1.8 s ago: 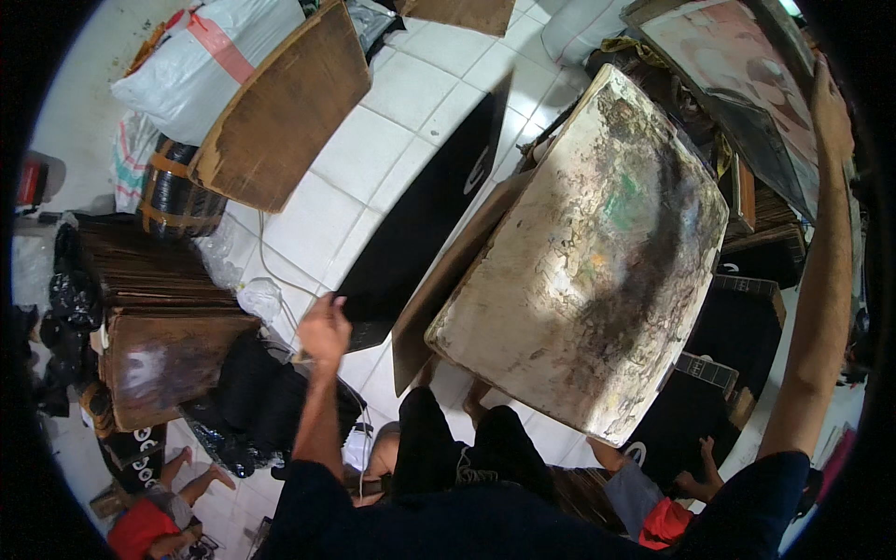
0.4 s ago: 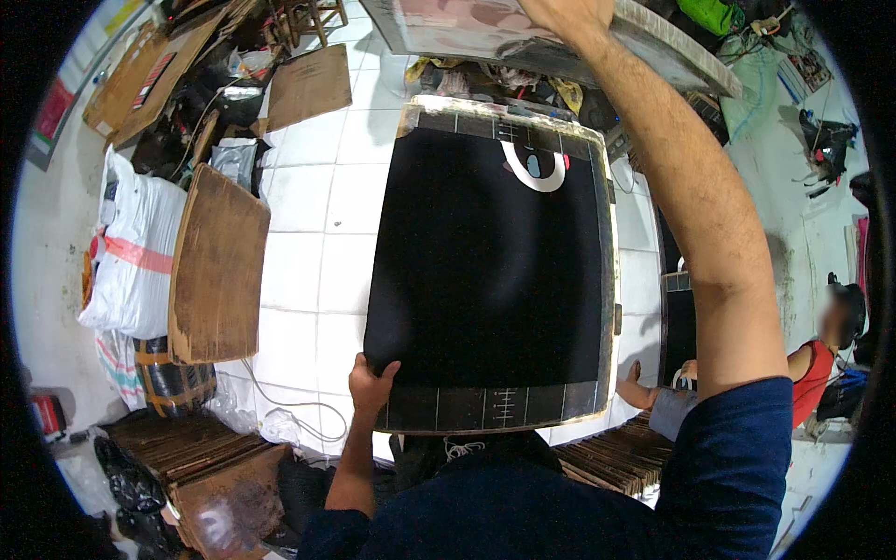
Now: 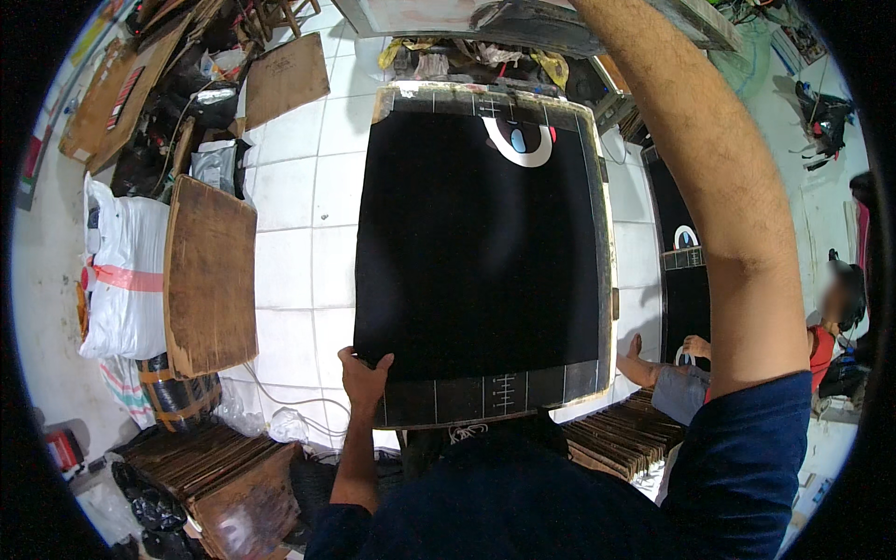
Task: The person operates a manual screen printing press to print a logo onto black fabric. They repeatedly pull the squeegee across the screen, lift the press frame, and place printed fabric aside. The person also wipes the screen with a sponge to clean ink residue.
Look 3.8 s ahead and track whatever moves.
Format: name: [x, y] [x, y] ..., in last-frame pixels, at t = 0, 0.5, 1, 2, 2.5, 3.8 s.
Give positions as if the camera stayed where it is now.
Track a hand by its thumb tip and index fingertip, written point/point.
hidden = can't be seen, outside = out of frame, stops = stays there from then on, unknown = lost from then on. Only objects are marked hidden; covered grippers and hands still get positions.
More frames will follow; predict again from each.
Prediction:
board with black printed fabric: [480, 255] [501, 335] stops
hinged screen printing frame: [490, 17] [505, 47] [481, 188] stops
wooden squeegee: hidden hidden [535, 95] [529, 108] [531, 111] [557, 188]
left hand: [391, 358]/[357, 354] [387, 310]/[354, 298] [363, 268]/[387, 282] [452, 304]/[425, 268] [454, 305]/[428, 266] [452, 288]/[437, 262]
right hand: outside [462, 21]/outside [502, 191]/[517, 154] [520, 121]/[524, 108] [523, 127]/[524, 111] [549, 206]/[543, 187]

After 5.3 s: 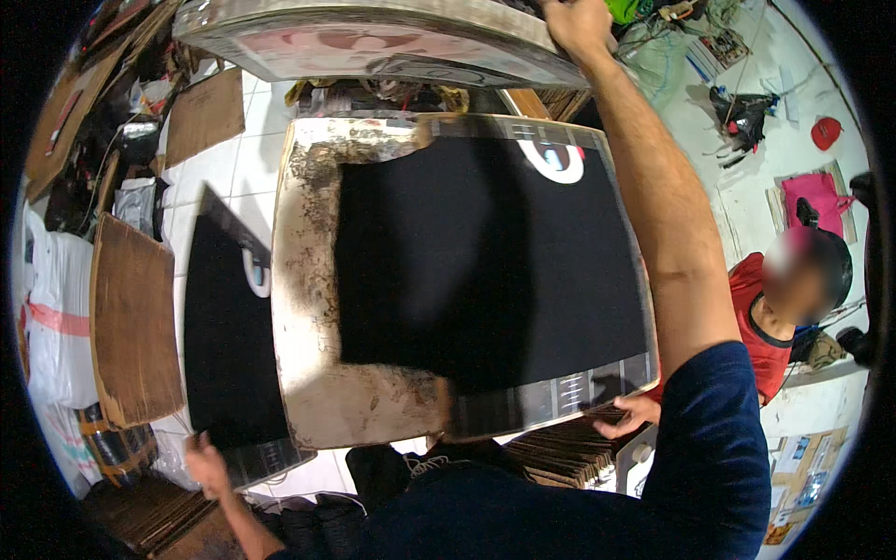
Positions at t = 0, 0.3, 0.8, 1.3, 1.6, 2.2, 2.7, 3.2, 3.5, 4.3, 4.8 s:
board with black printed fabric: [232, 336] [97, 388] [183, 359] [383, 299] [384, 298] [412, 367] stops
hinged screen printing frame: [392, 45] [389, 41] [394, 41] [382, 52] [363, 43] [398, 66] [378, 217] stops
wooden squeegee: hidden hidden hidden hidden hidden [521, 14] [444, 213] [426, 188] [431, 209] [424, 161] [414, 171]
right hand: outside outside outside outside outside [542, 34]/[536, 5] [453, 222]/[439, 203] [425, 198]/[423, 177] [431, 221]/[428, 200] [426, 168]/[422, 152] [416, 179]/[409, 161]

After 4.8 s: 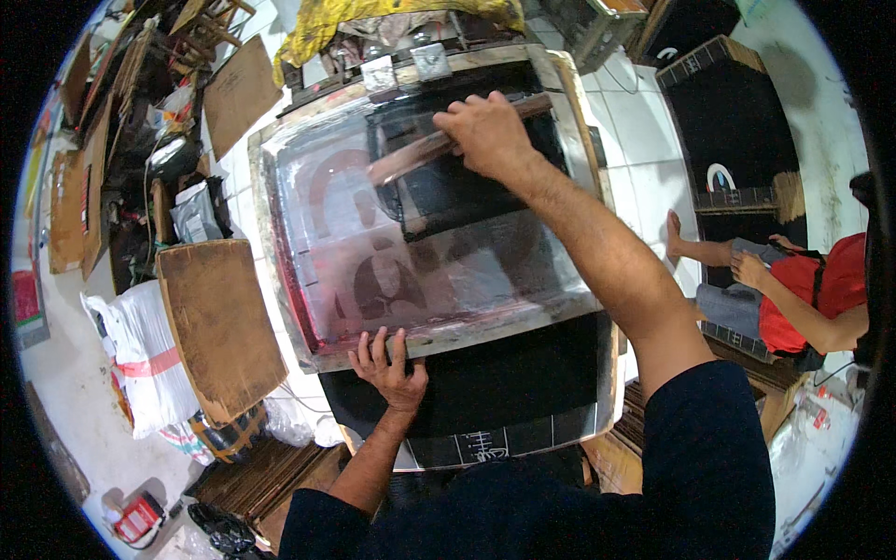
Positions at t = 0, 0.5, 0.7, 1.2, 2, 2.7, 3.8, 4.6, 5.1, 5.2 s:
hinged screen printing frame: [420, 213] [420, 213] [420, 213] [420, 213] [420, 213] [420, 213] [415, 230] [365, 89] [429, 207] [422, 201]
wooden squeegee: [459, 137] [481, 184] [461, 123] [477, 133] [461, 85] [497, 217] [511, 308] hidden [772, 27] [768, 44]
left hand: [413, 353]/[401, 330] [413, 352]/[400, 331] [414, 355]/[401, 334] [420, 352]/[404, 331] [417, 361]/[406, 334] [423, 351]/[409, 328] [409, 364]/[383, 344] [412, 386]/[455, 210] [428, 334]/[451, 301] [434, 323]/[448, 304]
right hand: [465, 149]/[447, 126] [484, 178]/[472, 171] [465, 121]/[457, 115] [487, 149]/[472, 120] [466, 94]/[455, 68] [513, 220]/[491, 204] [531, 317]/[515, 295] unknown

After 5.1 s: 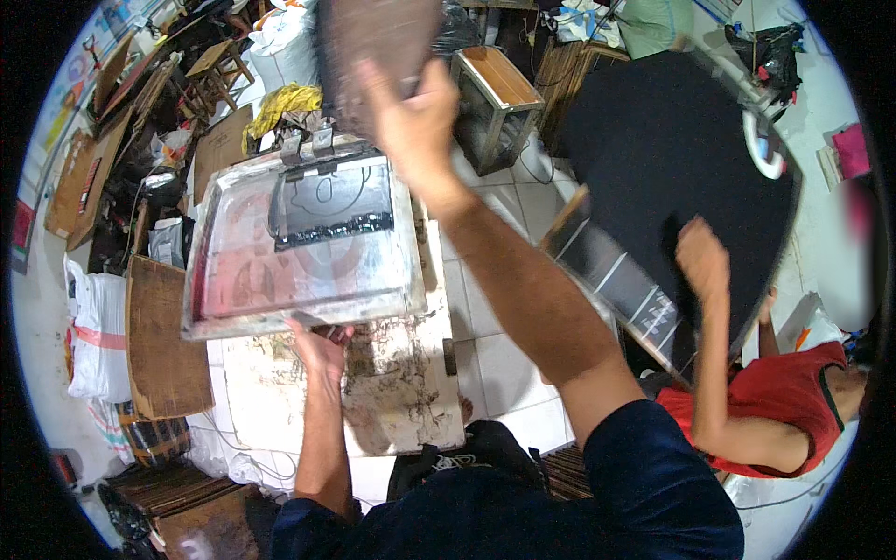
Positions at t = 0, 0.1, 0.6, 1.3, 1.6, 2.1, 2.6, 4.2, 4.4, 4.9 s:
hinged screen printing frame: [308, 241] [310, 242] [281, 267] [207, 300] [212, 297] [257, 336] [290, 347] hidden hidden hidden
wooden squeegee: [378, 59] [449, 65] [497, 206] [378, 229] [370, 228] hidden hidden [367, 218] stops
left hand: [281, 315]/[313, 311] [295, 321]/[319, 323] [286, 362]/[290, 371] [284, 387]/[293, 388] [286, 380]/[297, 382] [291, 379]/[303, 379] [309, 402]/[316, 401] [386, 93]/[383, 108] [385, 97]/[383, 110] [387, 105]/[384, 113]
right hand: [372, 68]/[387, 58] [450, 55]/[459, 47] [509, 202]/[508, 205] [374, 245]/[382, 233] [366, 244]/[373, 233] [385, 258]/[389, 253] [455, 248]/[463, 250] [429, 150]/[431, 150] [425, 141]/[428, 143] [431, 138]/[436, 141]

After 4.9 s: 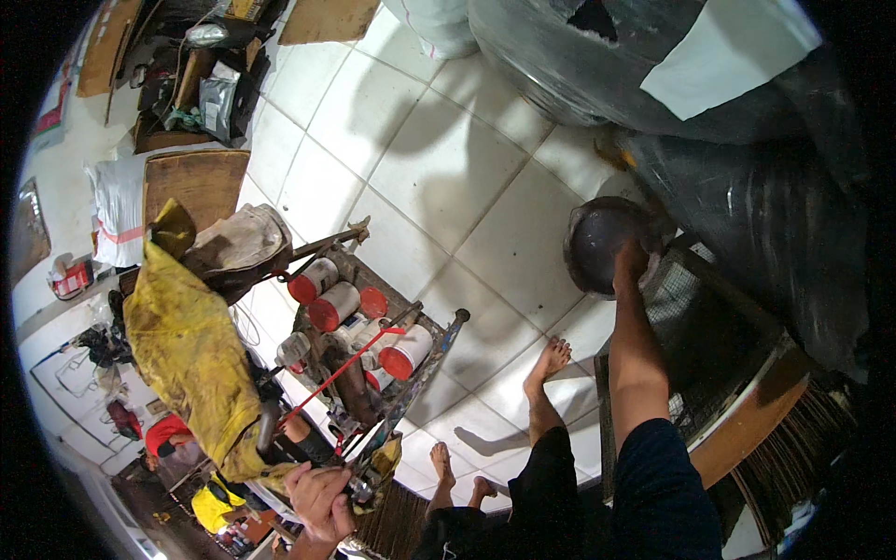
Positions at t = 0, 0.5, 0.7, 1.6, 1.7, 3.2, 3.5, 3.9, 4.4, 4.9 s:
hinged screen printing frame: hidden [231, 434] [231, 434] [210, 472] [209, 471] [206, 464] [211, 469] [207, 476] [204, 477] [240, 437]
orange sponge: hidden [640, 276] [635, 314] hidden hidden hidden hidden hidden hidden [344, 538]
left hand: [344, 491]/[345, 474] [406, 500]/[377, 471] [319, 508]/[287, 497] [219, 539]/[223, 526] [217, 543]/[220, 531] [212, 552]/[215, 544] [210, 546]/[215, 536] [209, 544]/[212, 535] [214, 541]/[218, 532] [243, 505]/[255, 496]
right hand: [625, 238]/[628, 243] [642, 260]/[630, 256] [651, 279]/[635, 288] [329, 440]/[327, 433] [327, 437]/[327, 428] [335, 477]/[336, 465] [309, 474]/[312, 460] [274, 464]/[276, 450] [280, 462]/[282, 449] [343, 540]/[344, 523]

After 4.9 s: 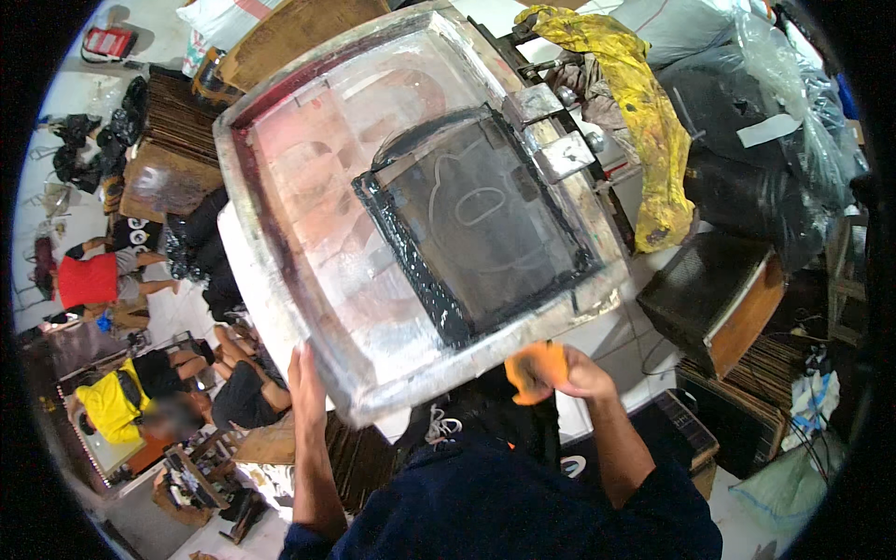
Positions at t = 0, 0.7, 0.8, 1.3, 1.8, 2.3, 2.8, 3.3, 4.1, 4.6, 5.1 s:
hinged screen printing frame: [413, 210] [436, 198] stops
orange sponge: [536, 370] [467, 162] [457, 183] [460, 176] [478, 190] [505, 207] [535, 242] [509, 220] [456, 196] [456, 223] [504, 261]
left hand: [303, 349]/[311, 345] [294, 300]/[289, 305] [297, 299]/[290, 305] [299, 298]/[292, 304] [300, 298]/[289, 304] [299, 298]/[290, 304] [296, 293]/[287, 301] [295, 291]/[286, 299] [295, 295]/[286, 300] [337, 338]/[320, 326] [336, 336]/[318, 327]
right hand: [544, 367]/[528, 353] [476, 181]/[470, 157] [466, 189]/[461, 164] [468, 187]/[454, 172] [487, 201]/[481, 177] [509, 215]/[508, 190] [519, 261]/[535, 242] [514, 239]/[518, 216] [471, 209]/[456, 205] [472, 229]/[462, 235] [519, 255]/[512, 263]

